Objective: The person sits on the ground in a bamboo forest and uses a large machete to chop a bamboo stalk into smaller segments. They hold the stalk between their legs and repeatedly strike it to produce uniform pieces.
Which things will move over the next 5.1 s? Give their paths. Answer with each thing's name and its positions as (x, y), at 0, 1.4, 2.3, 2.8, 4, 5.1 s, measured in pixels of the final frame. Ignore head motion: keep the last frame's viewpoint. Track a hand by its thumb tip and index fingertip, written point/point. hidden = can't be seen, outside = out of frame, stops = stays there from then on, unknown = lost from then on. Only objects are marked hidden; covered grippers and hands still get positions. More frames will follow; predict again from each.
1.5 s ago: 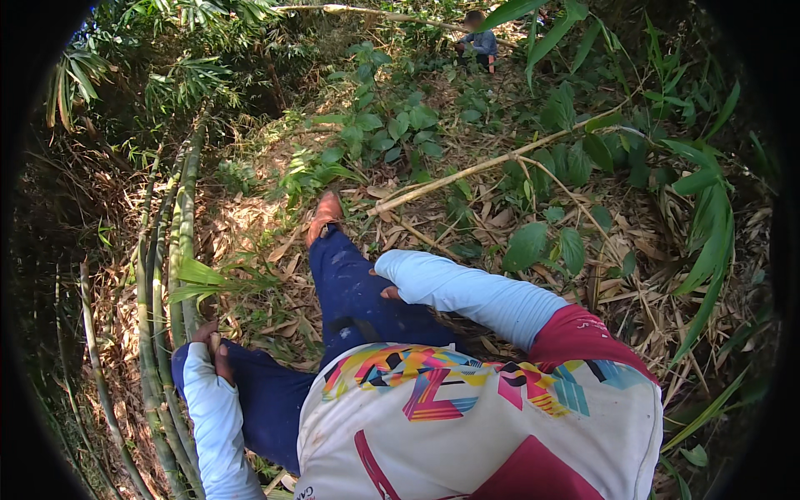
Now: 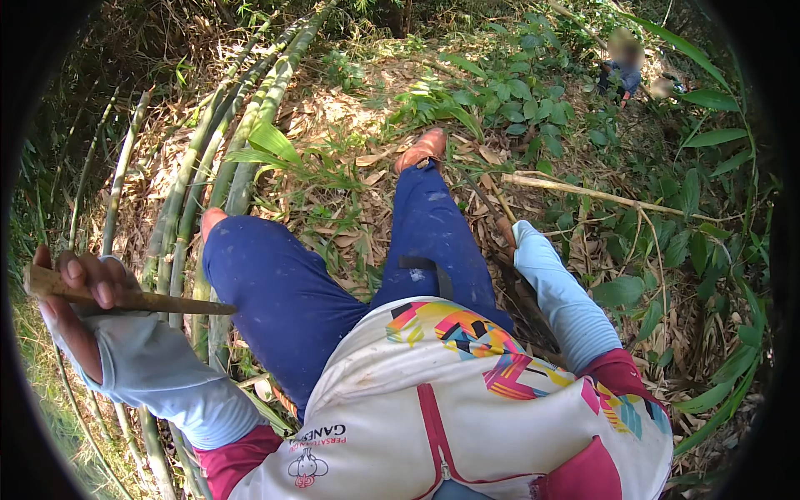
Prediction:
large steel machete: (490, 206) (451, 93) (324, 334) (317, 326) (347, 337) (329, 319)
short tan bamboo stick: (131, 299) (291, 175) (371, 261) (380, 259) (387, 266) (385, 264)
left hand: (49, 307)/(49, 244) (285, 174)/(312, 146) (385, 277)/(379, 260) (399, 274)/(391, 252) (397, 273)/(396, 265) (393, 274)/(390, 258)
right hand: (503, 238)/(508, 234) (455, 187)/(453, 161) (451, 279)/(446, 265) (442, 275)/(438, 262) (452, 260)/(442, 245) (443, 284)/(440, 267)

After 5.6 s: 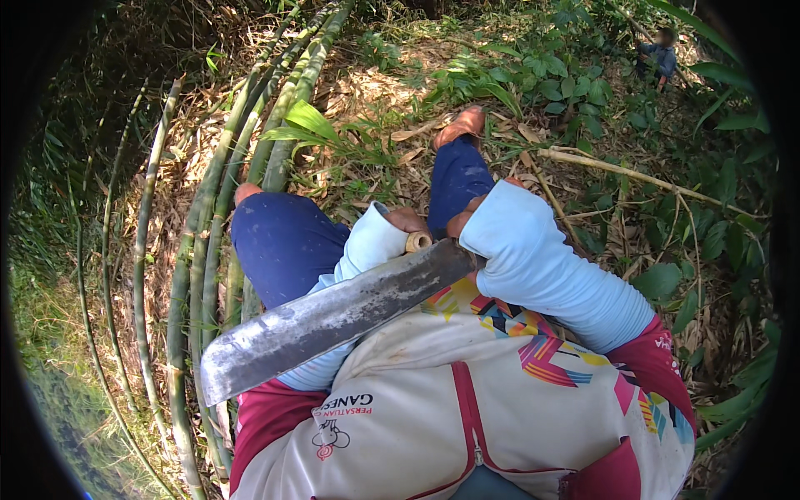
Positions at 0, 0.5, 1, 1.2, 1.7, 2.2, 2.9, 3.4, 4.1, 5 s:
large steel machete: (352, 307) (389, 317) (490, 90) (404, 166) (373, 301) (380, 313) (429, 301) (445, 280) (391, 328) (406, 346)
short tan bamboo stick: (419, 241) (426, 246) (426, 236) (423, 225) (434, 251) (440, 261) (441, 263) (454, 253) (449, 263) (457, 274)
left hand: (425, 256)/(424, 254) (433, 266)/(428, 258) (433, 256)/(421, 229) (423, 230)/(430, 229) (435, 265)/(434, 249) (440, 280)/(440, 266) (448, 290)/(442, 270) (459, 284)/(453, 255) (457, 287)/(453, 264) (464, 292)/(460, 282)
right hand: (482, 271)/(463, 242) (479, 235)/(473, 222) (503, 192)/(516, 183) (492, 231)/(501, 213) (498, 279)/(481, 254) (499, 283)/(485, 265) (520, 253)/(507, 236) (530, 250)/(520, 233) (500, 279)/(496, 269) (499, 276)/(495, 266)

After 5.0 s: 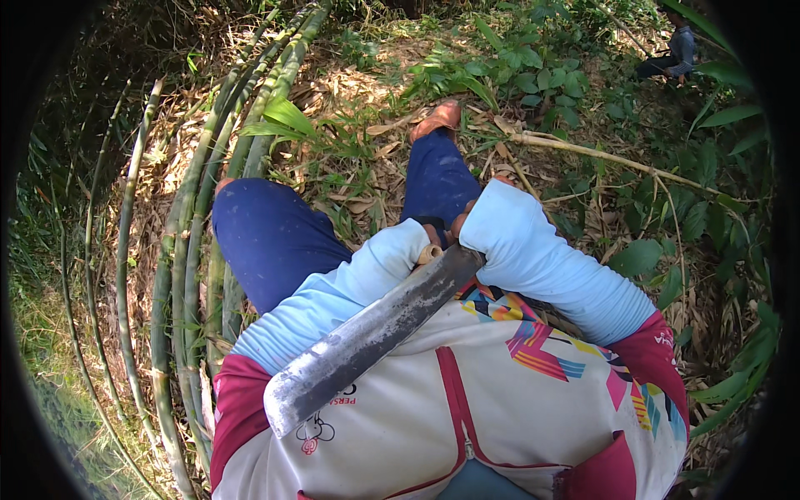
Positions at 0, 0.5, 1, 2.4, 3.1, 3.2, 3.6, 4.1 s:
large steel machete: (381, 327) (455, 126) (362, 294) (365, 323) (435, 145) (415, 146) (359, 292) (359, 292)
short tan bamboo stick: (430, 254) (419, 260) (420, 238) (420, 256) (426, 260) (424, 248) stops
left hand: (438, 272)/(434, 263) (438, 275)/(421, 264) (434, 258)/(439, 238) (433, 273)/(436, 262) (442, 278)/(425, 246) (436, 265)/(424, 235) (426, 245)/(435, 237) (420, 265)/(428, 252)
right hand: (473, 254)/(468, 242) (525, 183)/(527, 175) (476, 262)/(467, 233) (467, 263)/(463, 249) (498, 211)/(513, 197) (485, 220)/(496, 202) (470, 267)/(467, 245) (473, 270)/(468, 250)

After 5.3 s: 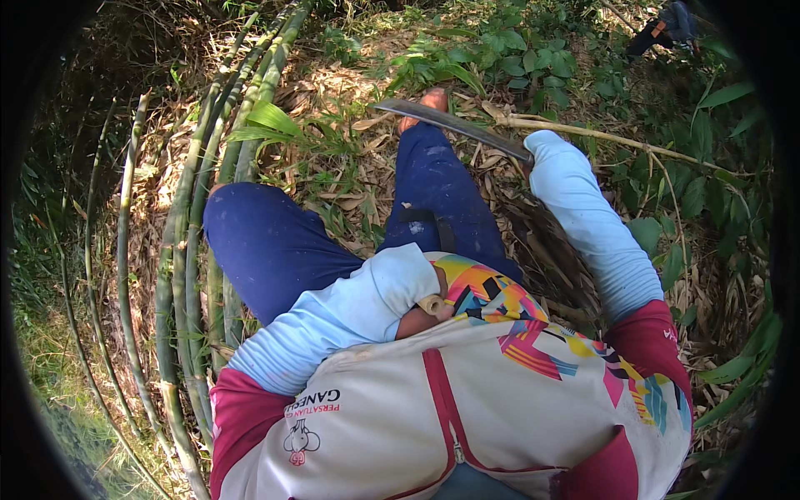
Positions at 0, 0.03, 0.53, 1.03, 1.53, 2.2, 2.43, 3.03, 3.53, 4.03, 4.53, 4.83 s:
large steel machete: (462, 127) (478, 125) (359, 247) (352, 291) (360, 313) (460, 135) (422, 124) (347, 285) (350, 290) (461, 127) (359, 281) (354, 282)
short tan bamboo stick: (432, 305) (422, 285) (415, 259) (409, 239) (412, 252) (407, 251) (405, 229) (408, 235) (405, 245) (414, 269) (409, 237) (410, 238)
left hand: (440, 285)/(423, 287) (443, 293)/(418, 292) (426, 259)/(423, 239) (398, 270)/(397, 238) (432, 275)/(428, 254) (429, 264)/(412, 247) (415, 243)/(406, 225) (408, 276)/(405, 233) (394, 279)/(392, 250) (429, 277)/(416, 269) (415, 258)/(418, 245) (404, 274)/(400, 244)
right hand: (530, 185)/(530, 178) (542, 176)/(545, 170) (476, 240)/(474, 219) (470, 253)/(456, 234) (465, 256)/(459, 243) (522, 176)/(530, 173) (480, 213)/(487, 195) (463, 265)/(447, 236) (464, 258)/(452, 240) (528, 171)/(530, 168) (472, 255)/(461, 235) (467, 252)/(456, 235)

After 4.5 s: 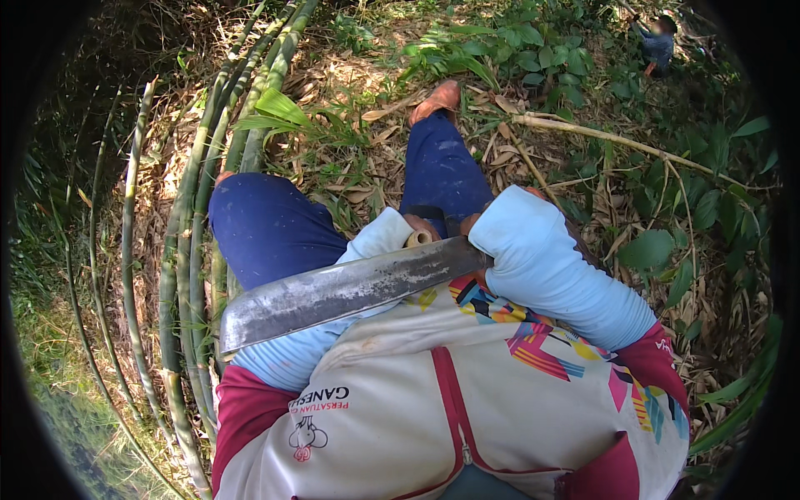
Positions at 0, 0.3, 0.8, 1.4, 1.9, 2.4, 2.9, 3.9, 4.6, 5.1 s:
large steel machete: (365, 284) (360, 285) (360, 290) (398, 297) (410, 174) (367, 301) (376, 299) (461, 106) (362, 320) (378, 343)
short tan bamboo stick: (419, 239) (421, 240) (429, 243) (430, 249) (418, 244) (424, 248) (389, 229) (280, 173) (412, 252) (440, 273)
left hand: (424, 262)/(428, 247) (412, 277)/(409, 245) (419, 258)/(416, 249) (427, 277)/(423, 263) (438, 265)/(430, 252) (434, 274)/(433, 262) (443, 291)/(431, 284) (234, 110)/(252, 86) (418, 272)/(427, 252) (447, 291)/(446, 276)
right hand: (484, 261)/(474, 241) (479, 258)/(468, 241) (481, 271)/(469, 249) (506, 239)/(495, 230) (511, 217)/(520, 203) (487, 269)/(473, 248) (500, 250)/(490, 232) (468, 203)/(482, 195) (507, 256)/(489, 241) (515, 277)/(500, 265)

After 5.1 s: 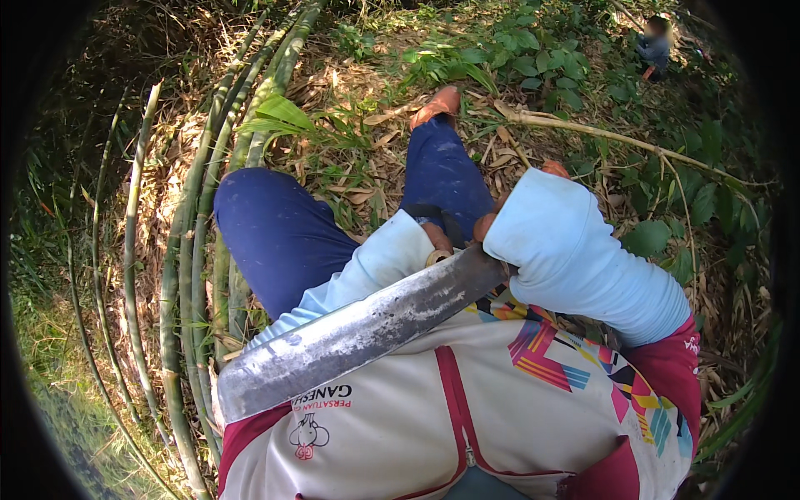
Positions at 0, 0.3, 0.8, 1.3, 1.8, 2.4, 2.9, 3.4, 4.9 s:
large steel machete: (375, 325) (387, 341) (389, 250) (403, 348) (412, 339) (501, 120) (384, 226) (380, 310) hidden
short tan bamboo stick: (438, 259) (445, 271) (453, 288) (448, 286) (448, 278) (429, 287) (417, 257) (434, 255) (261, 199)
left hand: (444, 275)/(443, 263) (450, 288)/(444, 279) (472, 309)/(474, 289) (472, 299)/(494, 266) (485, 278)/(504, 257) (459, 304)/(421, 292) (447, 260)/(423, 255) (446, 259)/(427, 252) (211, 149)/(214, 123)
right hand: (511, 261)/(495, 247) (513, 274)/(504, 260) (537, 240)/(533, 216) (522, 281)/(512, 264) (518, 258)/(515, 248) (572, 170)/(574, 170) (515, 222)/(520, 202) (510, 256)/(504, 244) (491, 205)/(500, 195)

